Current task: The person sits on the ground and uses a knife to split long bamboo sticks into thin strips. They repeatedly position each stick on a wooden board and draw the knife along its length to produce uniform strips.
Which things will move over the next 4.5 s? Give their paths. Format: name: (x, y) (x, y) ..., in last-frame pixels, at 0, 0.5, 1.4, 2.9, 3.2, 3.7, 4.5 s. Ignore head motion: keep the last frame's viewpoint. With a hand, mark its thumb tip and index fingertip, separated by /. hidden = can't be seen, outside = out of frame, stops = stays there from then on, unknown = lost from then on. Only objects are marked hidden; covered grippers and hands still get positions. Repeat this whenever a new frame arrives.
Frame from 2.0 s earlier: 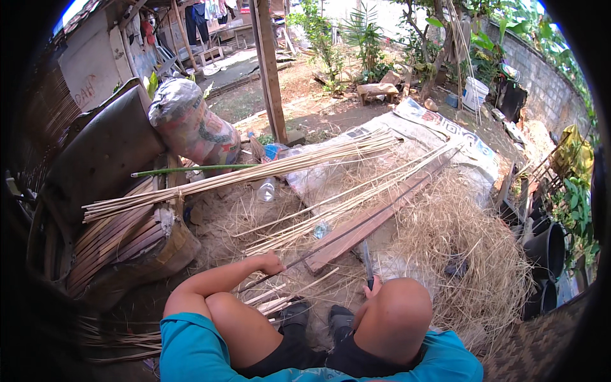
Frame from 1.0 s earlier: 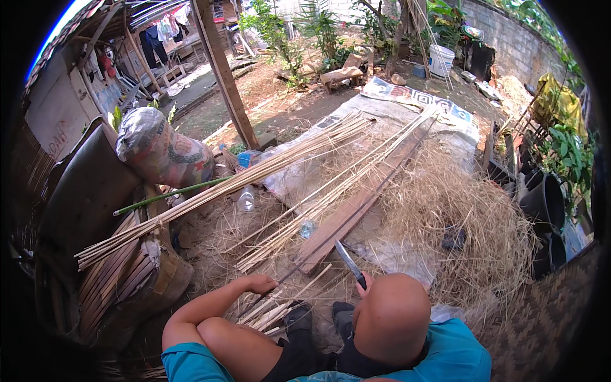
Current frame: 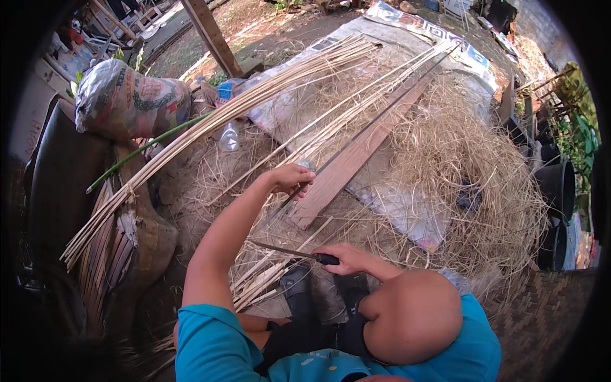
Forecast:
knife with black handle: (296, 253) (304, 226) (330, 181) (365, 164) (413, 148) (351, 178) (352, 178)
long thin bamboo strip: (355, 137) (363, 155) (363, 152) (357, 161) (358, 159) (352, 166) (336, 187)
left hand: (312, 176)/(307, 185) (364, 157)/(361, 159) (367, 149)/(365, 156) (291, 233)/(286, 240) (287, 239)/(282, 248) (279, 242)/(275, 249) (243, 265)/(243, 279)
right hand: (325, 265)/(317, 249) (336, 247)/(333, 249) (337, 243)/(334, 238) (370, 186)/(375, 179) (410, 169)/(414, 169) (365, 195)/(370, 189) (363, 199)/(366, 192)

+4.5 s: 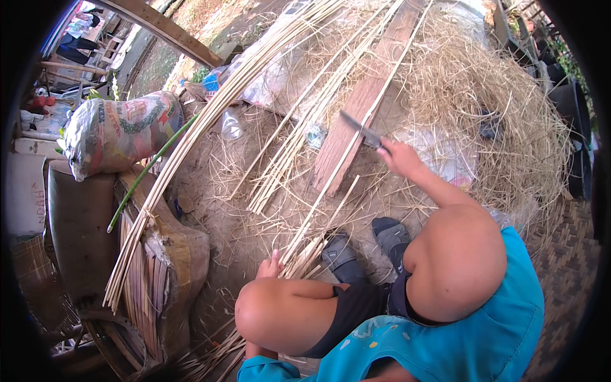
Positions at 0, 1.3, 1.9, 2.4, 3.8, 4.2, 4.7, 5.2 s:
knife with black handle: (365, 133) (349, 157) (346, 167) (389, 113) (390, 101) (423, 93) (377, 119) (333, 196)
long thin bamboo strip: (351, 146) (355, 142) (341, 160) (337, 170) (328, 174) (334, 176) (329, 187) (323, 182)
left hand: (280, 251)/(283, 264) (301, 225)/(296, 232) (277, 246)/(285, 257) (288, 242)/(287, 253) (289, 247)/(288, 258) (296, 240)/(290, 248) (287, 247)/(291, 261) (290, 237)/(291, 246)
right hand: (382, 151)/(382, 143) (376, 168)/(376, 158) (378, 169)/(377, 156) (393, 132)/(395, 122) (401, 128)/(404, 123) (414, 115)/(417, 111) (388, 148)/(390, 140) (374, 166)/(373, 155)

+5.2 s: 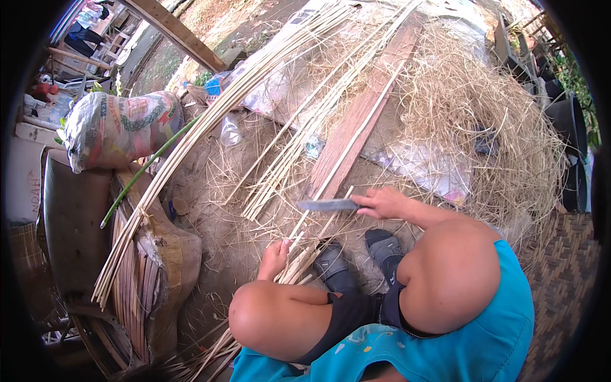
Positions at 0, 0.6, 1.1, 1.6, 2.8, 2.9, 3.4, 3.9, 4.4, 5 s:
knife with black handle: (330, 205) (396, 121) (357, 154) (364, 149) (386, 142) (384, 139) (369, 152) (323, 218) (324, 212) (347, 171)
long thin bamboo strip: (321, 191) (324, 195) (318, 197) (315, 211) (339, 233) (311, 242) (297, 240) (315, 204) (321, 198) (317, 208)
left hand: (285, 243)/(285, 252) (295, 237)/(290, 242) (296, 233)/(293, 242) (295, 246)/(292, 251) (265, 279)/(264, 289) (267, 278)/(266, 287) (270, 276)/(268, 283) (308, 217)/(307, 223) (313, 212)/(307, 217) (313, 215)/(310, 226)
right hand: (372, 178)/(372, 167) (399, 150)/(402, 143) (370, 180)/(370, 166) (376, 170)/(377, 161) (396, 160)/(399, 152) (395, 159)/(398, 150) (386, 172)/(387, 159) (348, 227)/(347, 211) (349, 224)/(346, 209) (370, 193)/(371, 181)

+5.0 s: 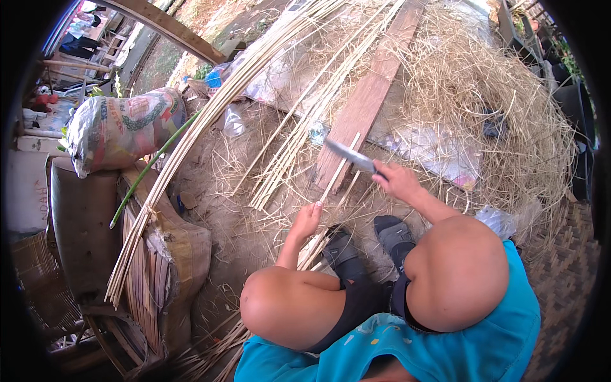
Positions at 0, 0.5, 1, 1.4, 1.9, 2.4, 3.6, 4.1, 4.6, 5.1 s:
knife with black handle: (354, 158) (393, 131) (393, 131) (391, 132) (375, 156) (372, 168) (350, 139) (322, 246) (318, 235) (389, 115)
long thin bamboo strip: (325, 196) (330, 229) (340, 231) (320, 265) hidden hidden hidden hidden hidden hidden
long thin bamboo strip: (295, 103) (295, 103) (295, 103) (295, 103) (296, 78) (314, 43) (372, 89) (366, 96) (368, 98) (361, 95)
left hand: (321, 203)/(319, 214) (322, 245)/(322, 251) (333, 238)/(328, 252) (298, 268)/(297, 275) (260, 142)/(261, 141) (272, 115)/(267, 114) (374, 98)/(371, 107) (370, 96)/(369, 106) (374, 100)/(370, 108) (329, 197)/(331, 208)
right hand: (378, 180)/(379, 168) (401, 153)/(405, 142) (404, 154)/(406, 142) (403, 153)/(405, 142) (385, 180)/(387, 166) (386, 194)/(390, 179) (369, 197)/(367, 196) (359, 234)/(352, 225) (359, 231)/(358, 229) (405, 150)/(403, 131)

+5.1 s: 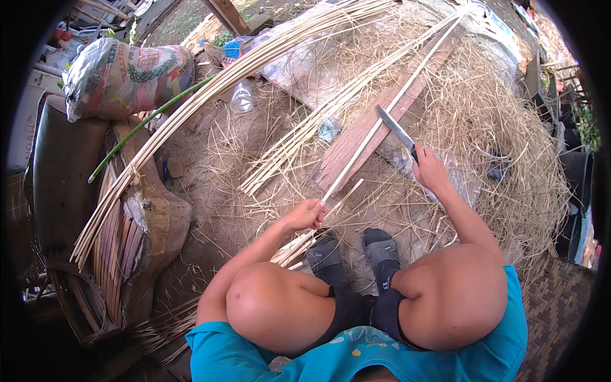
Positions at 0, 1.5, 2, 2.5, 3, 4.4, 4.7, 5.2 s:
knife with black handle: (398, 132) (421, 117) (448, 113) (346, 164) (352, 163) (412, 126) (432, 121) (403, 131)
long thin bamboo strip: (390, 108) (386, 126) (383, 128) (372, 132) (362, 144) (356, 162) stops
left hand: (322, 200)/(320, 211) (303, 209)/(299, 223) (291, 229)/(286, 237) (278, 238)/(279, 252) (284, 240)/(282, 244) (271, 245)/(265, 247) (288, 225)/(281, 229) (262, 243)/(264, 256)
right hand: (406, 169)/(408, 150) (413, 144)/(418, 140) (434, 131)/(437, 132) (374, 171)/(377, 162) (396, 155)/(399, 147) (417, 145)/(419, 143) (424, 143)/(427, 139) (401, 154)/(403, 149)

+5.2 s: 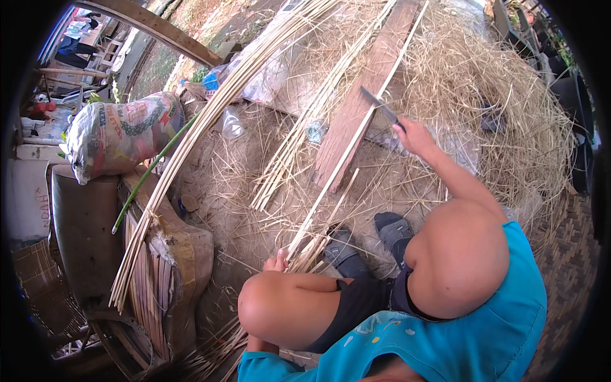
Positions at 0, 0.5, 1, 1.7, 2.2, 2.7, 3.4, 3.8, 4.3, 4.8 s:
knife with black handle: (383, 110) (362, 133) (331, 195) (348, 151) (388, 97) (394, 87) (364, 129) (346, 153) (376, 101) (417, 85)
long thin bamboo strip: (347, 150) (339, 150) (338, 153) (330, 162) (324, 178) (329, 174) (326, 178) (325, 187) (315, 199) (315, 197)
left hand: (281, 252)/(287, 264) (302, 224)/(305, 235) (308, 221)/(304, 229) (295, 241)/(294, 252) (288, 249)/(287, 258) (300, 230)/(301, 238) (307, 211)/(313, 223) (307, 212)/(309, 225) (286, 252)/(290, 263) (300, 226)/(297, 230)
right hand: (387, 133)/(389, 126) (387, 145)/(388, 136) (371, 167)/(371, 157) (372, 158)/(372, 146) (396, 115)/(399, 112) (406, 112)/(410, 110) (389, 131)/(392, 126) (380, 148)/(381, 139) (385, 129)/(387, 121) (413, 106)/(416, 104)

